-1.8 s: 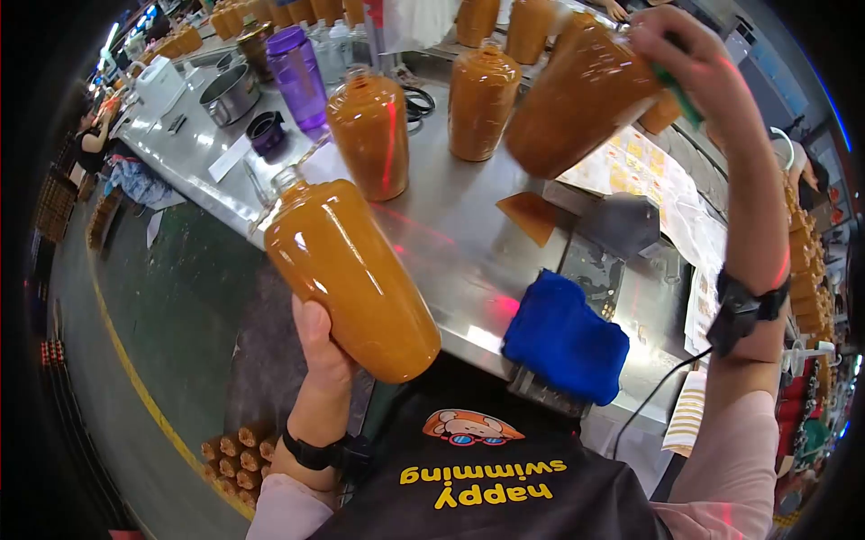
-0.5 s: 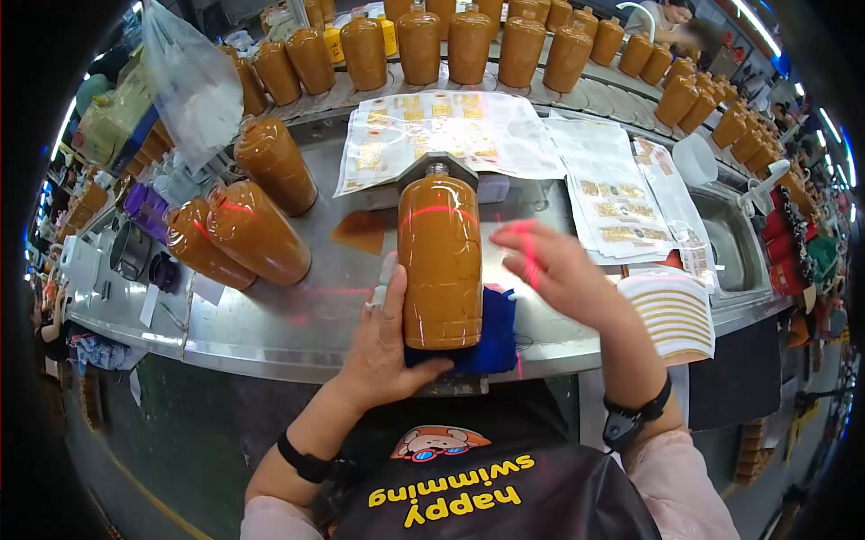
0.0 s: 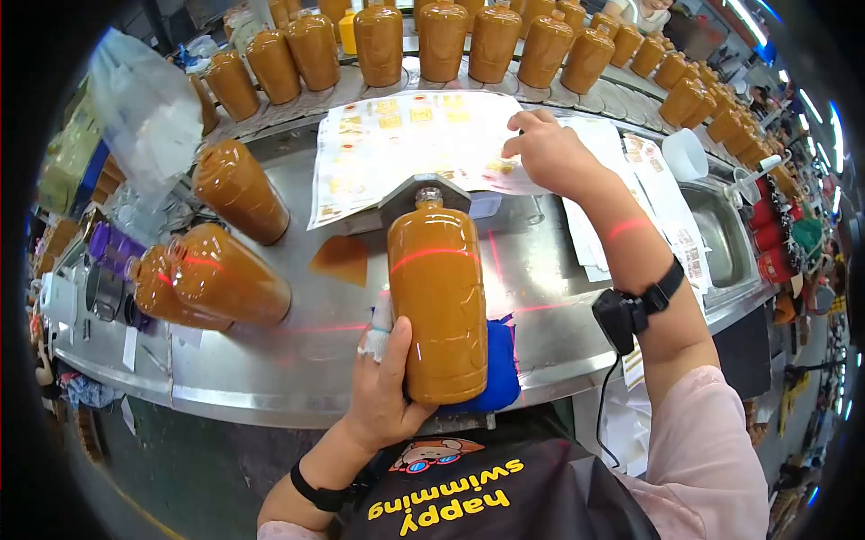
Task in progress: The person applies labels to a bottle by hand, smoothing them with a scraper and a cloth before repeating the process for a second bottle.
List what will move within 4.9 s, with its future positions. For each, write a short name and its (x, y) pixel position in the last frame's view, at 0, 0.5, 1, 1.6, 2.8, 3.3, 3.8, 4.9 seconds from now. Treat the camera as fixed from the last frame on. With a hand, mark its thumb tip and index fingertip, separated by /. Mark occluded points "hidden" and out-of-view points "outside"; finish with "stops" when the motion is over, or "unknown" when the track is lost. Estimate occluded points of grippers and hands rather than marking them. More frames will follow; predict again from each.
gold Chinese-character label: (497, 151) (519, 151) (567, 137) (607, 181) hidden (575, 232) (457, 280) (451, 280)
left hand: (447, 386)/(408, 316) (442, 389)/(403, 317) (449, 393)/(404, 313) (460, 398)/(396, 301) (483, 411)/(400, 289) (472, 401)/(401, 293) (453, 309)/(392, 234) (454, 313)/(390, 233)
right hand: (519, 162)/(501, 161) (521, 165)/(551, 172) (572, 151)/(575, 155) (622, 189)/(630, 186) (648, 182)/(653, 183) (598, 215)/(609, 207) (448, 254)/(467, 237) (450, 251)/(460, 228)

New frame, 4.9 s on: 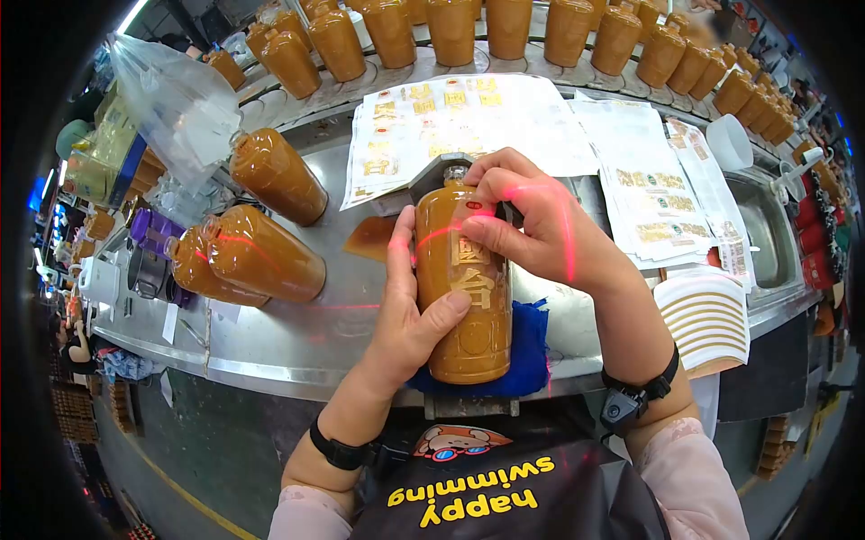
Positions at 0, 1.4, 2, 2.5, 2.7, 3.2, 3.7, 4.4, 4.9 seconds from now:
green scraper: (506, 213) (524, 261) (523, 262) (522, 262) (521, 265) (521, 266) (521, 267) (521, 268) (519, 241)
left hand: (471, 291)/(416, 212) (443, 247)/(416, 201) (454, 227)/(432, 186) (465, 274)/(417, 199) (440, 208)/(432, 188) (441, 193)/(435, 185) (437, 207)/(449, 178) (450, 196)/(442, 191) (446, 215)/(434, 184)
right hand: (470, 229)/(483, 206) (487, 290)/(509, 201) (482, 291)/(510, 200) (482, 296)/(510, 201) (478, 294)/(508, 202) (474, 294)/(509, 202) unknown

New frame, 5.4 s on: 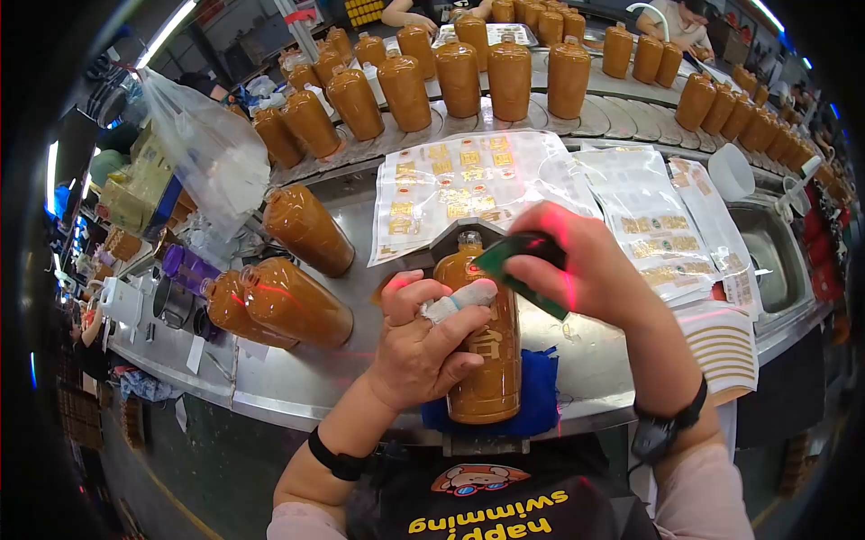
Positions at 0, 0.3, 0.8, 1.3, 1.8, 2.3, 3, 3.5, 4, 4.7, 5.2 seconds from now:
green scraper: (520, 270) (493, 244) (519, 285) (525, 293) (532, 306) (539, 319) (560, 367) (579, 356) hidden hidden (634, 286)
gold Chinese-character label: (487, 321) (483, 323) (481, 313) (487, 317) (478, 303) (479, 313) (479, 308) (489, 316) (492, 308) (480, 305) (480, 310)
gold band label with green seal: (654, 223) (654, 223) (654, 223) (654, 223) (654, 223) (654, 223) (654, 223) (654, 223) (644, 216) (653, 183) (518, 314)
left hand: (489, 362)/(483, 313) (491, 366)/(478, 318) (468, 354)/(459, 316) (494, 350)/(487, 305) (424, 339)/(421, 311) (452, 356)/(443, 325) (483, 401)/(497, 355) (491, 349)/(499, 307) (443, 367)/(447, 316) (450, 365)/(451, 324) (487, 361)/(499, 327)
right hand: (516, 269)/(509, 229) (484, 242)/(478, 221) (516, 263)/(511, 259) (520, 272)/(521, 267) (479, 411)/(477, 397) (537, 293)/(532, 288) (560, 364)/(566, 353) (581, 350)/(581, 331) (676, 215)/(664, 208) (663, 154)/(665, 150) (564, 326)/(595, 312)

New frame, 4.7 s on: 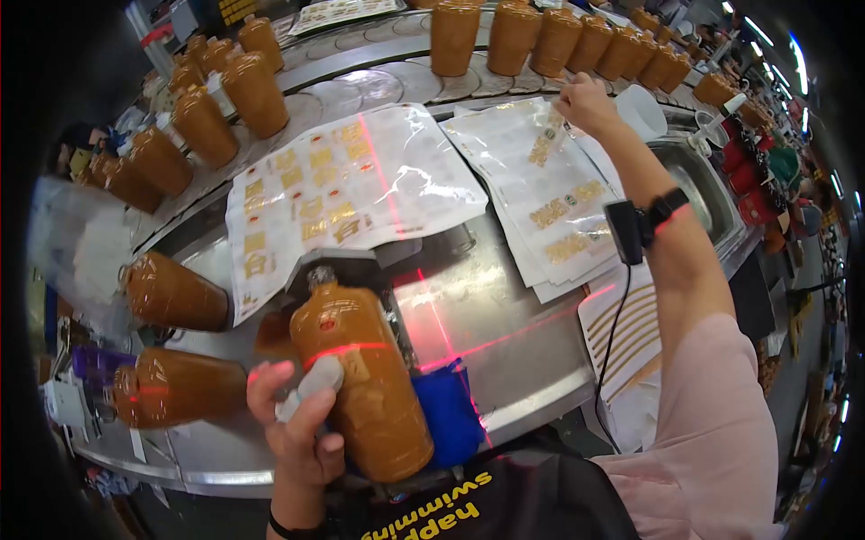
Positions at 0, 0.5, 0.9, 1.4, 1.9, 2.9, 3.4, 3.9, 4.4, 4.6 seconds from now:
amber ceramic bottle: (359, 378) (356, 413) (356, 413) (356, 413) (356, 413) (356, 411) (357, 403) stops
green scraper: hidden (506, 477) (490, 420) (496, 399) (497, 397) (458, 394) (435, 405) stops
gold band label with green seal: (547, 138) (382, 395) (392, 427) (394, 419) (396, 416) (388, 421) stops
left hand: (337, 440)/(324, 392) (364, 454)/(365, 412) (350, 461)/(342, 459) (347, 449)/(337, 452) (348, 446)/(337, 449) (350, 443)/(335, 450) (349, 443)/(334, 448) (344, 444)/(322, 420) (385, 467)/(307, 384) (384, 467)/(306, 382)
right hand: (556, 105)/(559, 100) (410, 501)/(456, 470) (457, 434)/(465, 429) (468, 409)/(477, 408) (466, 405)/(477, 406) (434, 419)/(427, 361) (406, 441)/(400, 350) (410, 441)/(404, 345) (415, 455)/(403, 345) (415, 454)/(402, 344)

